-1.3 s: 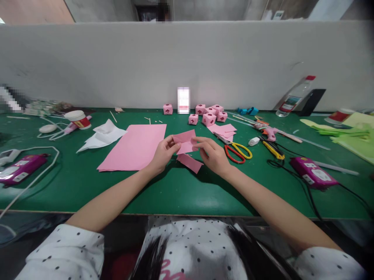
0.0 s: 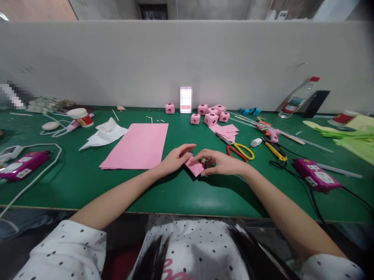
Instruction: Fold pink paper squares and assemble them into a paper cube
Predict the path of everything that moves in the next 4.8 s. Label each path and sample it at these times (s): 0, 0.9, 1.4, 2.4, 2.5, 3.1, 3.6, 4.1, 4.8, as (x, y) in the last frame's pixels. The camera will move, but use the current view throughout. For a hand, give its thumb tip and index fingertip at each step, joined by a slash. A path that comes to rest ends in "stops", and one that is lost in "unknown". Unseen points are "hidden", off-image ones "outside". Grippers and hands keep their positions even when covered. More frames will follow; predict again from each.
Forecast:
stack of folded pink paper squares: (195, 166) (192, 165) (192, 165) (195, 162) (196, 169) (194, 166) (195, 162) (194, 160) (188, 158)
left hand: (193, 155)/(197, 147) (192, 163)/(196, 162) (193, 161)/(194, 162) (194, 155)/(191, 158) (195, 159)/(193, 161) (195, 154)/(194, 158) (196, 154)/(194, 154) (194, 152)/(189, 155) (191, 150)/(188, 153)
right hand: (201, 175)/(192, 165) (196, 157)/(205, 166) (192, 162)/(200, 169) (196, 157)/(206, 167) (193, 161)/(206, 168) (195, 155)/(200, 165) (198, 147)/(205, 161) (194, 151)/(205, 164) (188, 162)/(201, 178)

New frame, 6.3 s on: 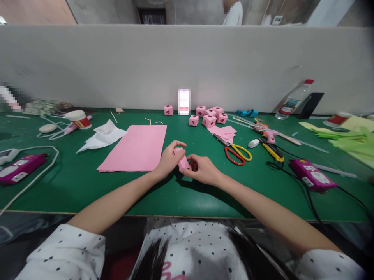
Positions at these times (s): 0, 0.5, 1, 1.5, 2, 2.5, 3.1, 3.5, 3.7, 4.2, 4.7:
stack of folded pink paper squares: (182, 161) (189, 149) (188, 151) (190, 151) (191, 151) (192, 152) (192, 145) (193, 150) (192, 149) stops
left hand: (184, 151)/(186, 147) (188, 145)/(187, 147) (191, 147)/(188, 147) (191, 148)/(188, 146) (187, 148)/(186, 145) (191, 150)/(189, 146) (192, 147)/(192, 145) (193, 149)/(190, 146) (193, 148)/(189, 147) (187, 143)/(188, 144) (185, 145)/(187, 145)
right hand: (180, 172)/(184, 166) (188, 157)/(186, 160) (189, 155)/(188, 162) (187, 158)/(184, 163) (190, 160)/(186, 162) (189, 153)/(184, 163) (190, 151)/(190, 154) (194, 147)/(191, 155) (197, 144)/(197, 152) (197, 146)/(194, 138) (193, 159)/(193, 138)

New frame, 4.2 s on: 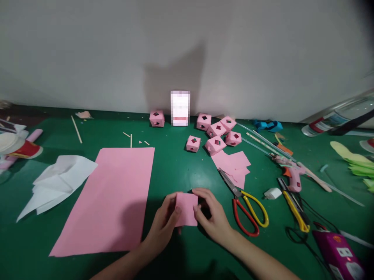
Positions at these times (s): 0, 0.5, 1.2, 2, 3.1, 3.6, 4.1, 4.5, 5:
stack of folded pink paper squares: (186, 209) (187, 212) (190, 206) (186, 191) (184, 167) (181, 164) stops
pink paper square: hidden hidden hidden (202, 184) (199, 179) (196, 178) (194, 178) (198, 177) (201, 173)
left hand: (180, 207)/(183, 197) (179, 207)/(181, 195) (183, 207)/(181, 193) (181, 194)/(177, 182) (199, 178)/(185, 164) (194, 176)/(190, 172) (196, 177)/(192, 173) (191, 176)/(193, 171) (198, 180)/(191, 170)
right hand: (196, 207)/(192, 193) (189, 232)/(191, 194) (194, 221)/(198, 192) (202, 182)/(200, 185) (206, 176)/(207, 173) (214, 170)/(204, 178) (198, 180)/(196, 173) (199, 177)/(197, 176) (203, 175)/(201, 171)

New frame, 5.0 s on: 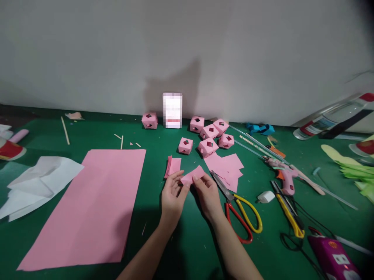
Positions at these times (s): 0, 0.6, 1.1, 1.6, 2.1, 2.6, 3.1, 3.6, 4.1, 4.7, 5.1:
left hand: (189, 182)/(183, 173) (190, 184)/(185, 174) (192, 184)/(186, 175) (193, 185)/(189, 174) (196, 185)/(190, 173) (195, 184)/(190, 174) (190, 180)/(181, 170) (189, 180)/(180, 171) (184, 179)/(177, 173) (185, 179)/(181, 179) (184, 176)/(183, 175)
right hand: (194, 177)/(192, 173) (193, 178)/(191, 176) (193, 178)/(191, 177) (191, 180)/(189, 178) (192, 180)/(190, 179) (196, 175)/(193, 176) (193, 175)/(191, 180) (193, 175)/(192, 183) (192, 176)/(191, 181) (191, 178)/(190, 179) (191, 176)/(190, 176)

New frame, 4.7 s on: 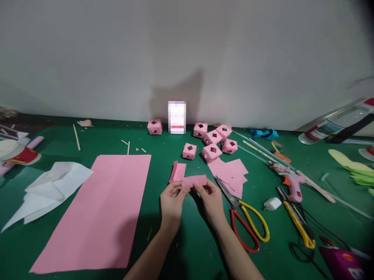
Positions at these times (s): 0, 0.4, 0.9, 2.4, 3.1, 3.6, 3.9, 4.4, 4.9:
white tissue sheet: (51, 183) (51, 183) (51, 183) outside outside outside outside outside hidden
white tissue sheet: (44, 201) (44, 201) (44, 201) (44, 201) (33, 219) (26, 229) stops
left hand: (189, 184)/(185, 185) (188, 182)/(187, 181) (188, 184)/(192, 185) (193, 185)/(195, 185) (191, 183)/(192, 183) (192, 183)/(192, 183) (191, 182)/(191, 182) (180, 178)/(183, 180) (192, 188)/(191, 184)
right hand: (195, 183)/(194, 184) (195, 182)/(194, 182) (90, 221)/(88, 214) outside unknown

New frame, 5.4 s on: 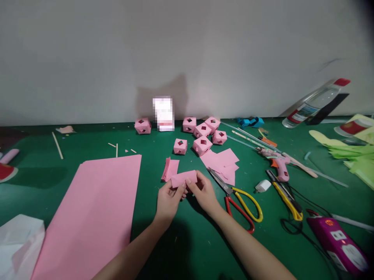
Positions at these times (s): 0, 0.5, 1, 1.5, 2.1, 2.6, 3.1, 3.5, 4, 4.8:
stack of folded pink paper squares: (170, 169) (170, 169) (170, 169) (170, 169) (170, 169) (186, 171) (182, 173) (169, 174) (170, 175) (166, 171)
pink paper square: (184, 179) (180, 186) (176, 183) (186, 186) (189, 193) (188, 202) (187, 212) stops
pink paper square: hidden hidden hidden hidden hidden hidden hidden (190, 173) (192, 181) (175, 182)
left hand: (187, 183)/(185, 183) (184, 183)/(183, 184) (180, 182)/(181, 182) (177, 182)/(180, 186) (175, 179)/(175, 165) (182, 190)/(186, 173) (171, 178)/(172, 168) (158, 172)/(160, 168) (176, 184)/(172, 168) (173, 180)/(174, 181)
right hand: (187, 179)/(189, 183) (187, 180)/(190, 187) (188, 177)/(188, 185) (198, 172)/(196, 179) (194, 179)/(187, 174) (188, 176)/(193, 169) (191, 176)/(194, 165) (194, 177)/(201, 167) (194, 179)/(193, 180) (183, 185)/(183, 180)

